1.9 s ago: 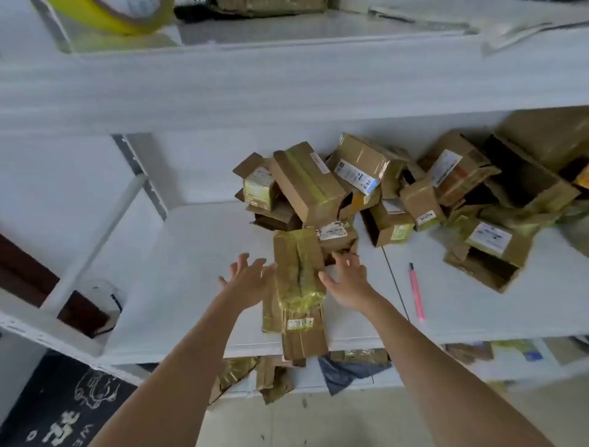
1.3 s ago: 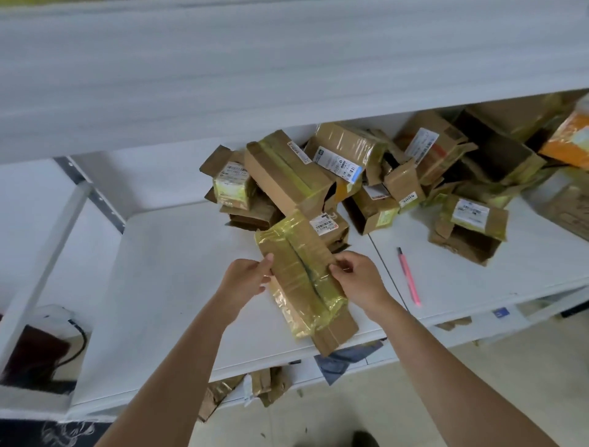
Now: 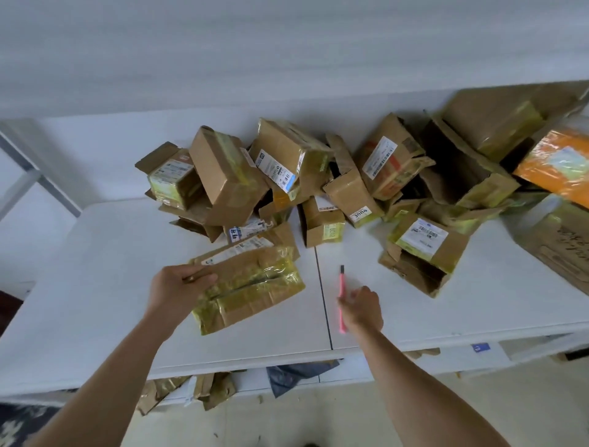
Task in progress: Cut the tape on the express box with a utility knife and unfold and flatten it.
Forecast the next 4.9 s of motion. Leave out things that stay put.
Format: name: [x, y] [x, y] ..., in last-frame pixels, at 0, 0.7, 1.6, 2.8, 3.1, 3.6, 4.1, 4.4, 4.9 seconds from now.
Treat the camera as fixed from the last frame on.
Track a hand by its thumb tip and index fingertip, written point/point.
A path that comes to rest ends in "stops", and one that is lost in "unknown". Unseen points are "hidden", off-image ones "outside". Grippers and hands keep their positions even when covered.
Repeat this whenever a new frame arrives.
long yellow-taped cardboard box: [247, 281] [304, 306] [473, 309] [447, 297] [446, 304] [441, 304] [426, 303] stops
pink utility knife: [342, 300] [390, 295] [530, 303] [475, 251] [443, 255] [442, 258] [436, 261] [435, 263] [449, 272]
left hand: [214, 276]/[217, 268] [267, 294]/[265, 290] [437, 310]/[434, 328] [422, 293]/[399, 289] [412, 290]/[387, 286] [370, 265]/[378, 270] [371, 264]/[375, 268] [373, 265]/[380, 267] [374, 265]/[381, 268]
right hand: [342, 289]/[354, 296] [399, 299]/[381, 281] [519, 294]/[496, 281] [457, 244]/[449, 240] [425, 256]/[423, 251] [423, 255]/[420, 254] [417, 257]/[414, 256] [418, 259]/[418, 263] [433, 278]/[442, 284]

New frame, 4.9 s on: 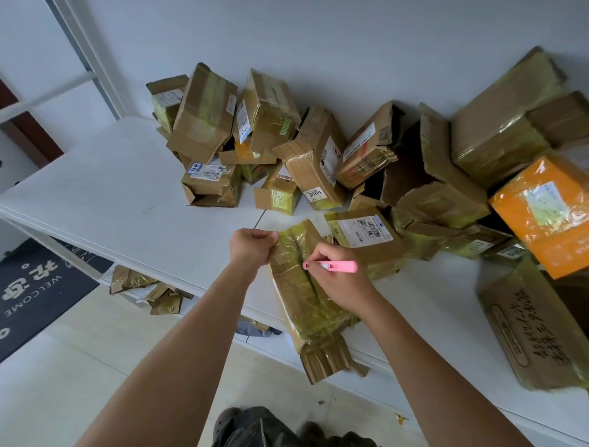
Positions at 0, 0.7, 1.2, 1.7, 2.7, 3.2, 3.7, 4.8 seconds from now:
long yellow-taped cardboard box: [308, 290] [309, 289] [310, 289] [299, 269] [304, 285] [302, 286] [302, 285] [291, 287]
pink utility knife: [331, 265] [360, 304] [384, 328] [460, 323] [394, 304] [386, 299] [383, 310] [410, 322]
left hand: [276, 234]/[276, 237] [292, 248]/[279, 239] [295, 247]/[277, 236] [270, 244]/[251, 247] [316, 297]/[300, 238] [313, 314]/[309, 243] [311, 318]/[307, 243] [312, 284]/[283, 220]
right hand: [308, 262]/[312, 271] [327, 297]/[333, 306] [351, 316]/[361, 330] [420, 302]/[423, 312] [377, 286]/[373, 281] [369, 281]/[366, 280] [363, 294]/[359, 298] [388, 297]/[386, 297]

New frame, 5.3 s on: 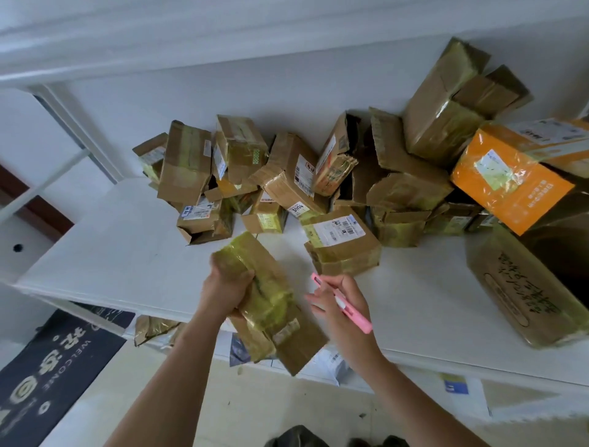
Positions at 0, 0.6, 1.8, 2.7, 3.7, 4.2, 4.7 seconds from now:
long yellow-taped cardboard box: [262, 297] [278, 291] [279, 293] [280, 299] [259, 264] [259, 259] [266, 268]
pink utility knife: [341, 302] [354, 289] [358, 300] [323, 273] [318, 265] [306, 256] [321, 254]
left hand: [251, 269]/[221, 256] [296, 277]/[284, 247] [297, 292]/[287, 254] [289, 286]/[272, 249] [245, 268]/[224, 237] [248, 261]/[213, 221] [246, 266]/[216, 237]
right hand: [321, 287]/[317, 285] [338, 273]/[335, 272] [339, 286]/[335, 291] [300, 271]/[308, 272] [283, 271]/[301, 258] [268, 274]/[299, 247] [291, 264]/[310, 247]

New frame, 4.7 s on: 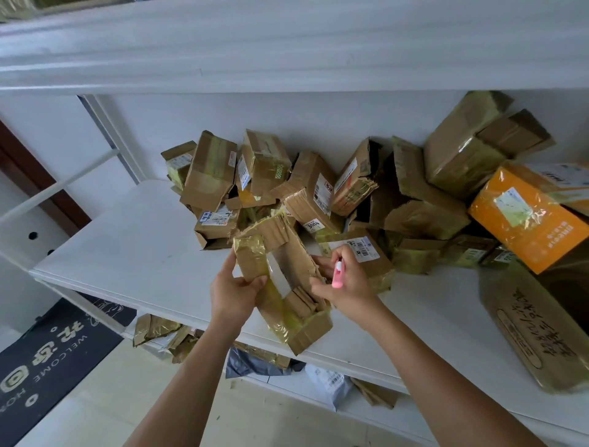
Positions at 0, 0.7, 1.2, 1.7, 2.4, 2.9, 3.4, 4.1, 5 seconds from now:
long yellow-taped cardboard box: [283, 279] [286, 262] [269, 263] [261, 288] [242, 292] [249, 279] [242, 272] [251, 345] [270, 348]
pink utility knife: [339, 272] [341, 264] [337, 250] [309, 261] [314, 289] [308, 263] [307, 263] [300, 341] [300, 334]
left hand: [263, 275]/[237, 244] [270, 268]/[232, 236] [234, 289]/[229, 251] [239, 268]/[210, 241] [211, 271]/[186, 259] [202, 267]/[215, 275] [184, 260]/[195, 256] [202, 354]/[207, 347] [225, 331]/[204, 316]
right hand: [309, 278]/[329, 263] [318, 263]/[323, 260] [317, 247]/[320, 243] [298, 263]/[297, 254] [296, 291]/[314, 284] [274, 274]/[313, 251] [286, 275]/[307, 250] [293, 346]/[288, 332] [283, 342]/[292, 299]

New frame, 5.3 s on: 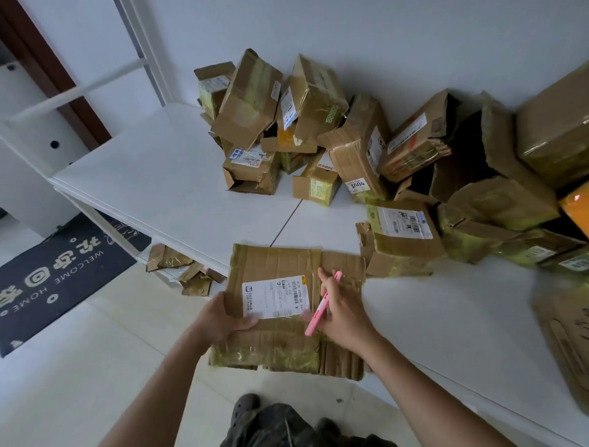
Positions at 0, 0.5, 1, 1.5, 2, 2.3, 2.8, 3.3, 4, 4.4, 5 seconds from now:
long yellow-taped cardboard box: [288, 311] [301, 282] [299, 283] [299, 284] [299, 283] [289, 286] [271, 263] [278, 258] [272, 257] stops
pink utility knife: [323, 303] [325, 292] [324, 293] [332, 307] [334, 307] [334, 303] [313, 275] [322, 274] [342, 252] [406, 283] [487, 301]
small cardboard box with white label: [401, 238] [401, 238] [401, 238] [401, 238] [401, 238] [401, 238] [401, 238] [401, 238] [401, 238] [408, 249] [429, 270]
left hand: [261, 321]/[237, 299] [269, 287]/[243, 262] [287, 316]/[286, 266] [280, 288]/[287, 268] [266, 277]/[239, 251] [240, 276]/[240, 277] [249, 295]/[244, 305] [274, 278]/[260, 240] [294, 276]/[286, 247] [363, 237]/[358, 250] [368, 274]/[371, 250]
right hand: [300, 314]/[322, 271] [302, 301]/[327, 255] [303, 302]/[325, 254] [313, 311]/[334, 268] [314, 310]/[332, 271] [318, 304]/[330, 282] [300, 274]/[313, 261] [306, 278]/[314, 250] [328, 248]/[335, 222] [393, 274]/[399, 274] [461, 284]/[474, 290]

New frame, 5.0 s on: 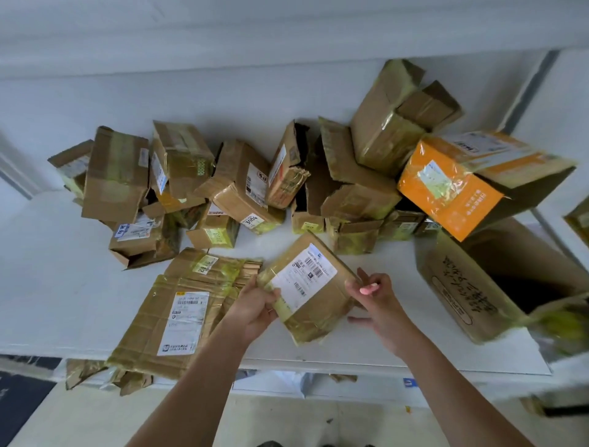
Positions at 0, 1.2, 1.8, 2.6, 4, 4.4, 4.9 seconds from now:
pink utility knife: [370, 288] [327, 273] [315, 283] [362, 320] [405, 317] [407, 325] [408, 355]
small cardboard box with white label: [308, 287] [307, 317] [307, 318] [304, 315] [327, 312] stops
left hand: [278, 302]/[276, 278] [286, 288]/[276, 287] [284, 288]/[275, 290] [281, 283]/[275, 290] [327, 306]/[320, 269] stops
right hand: [344, 284]/[362, 281] [306, 264]/[298, 266] [296, 281]/[293, 281] [337, 316]/[340, 319] [389, 298]/[385, 301] [389, 308]/[386, 312] [388, 335]/[386, 340]

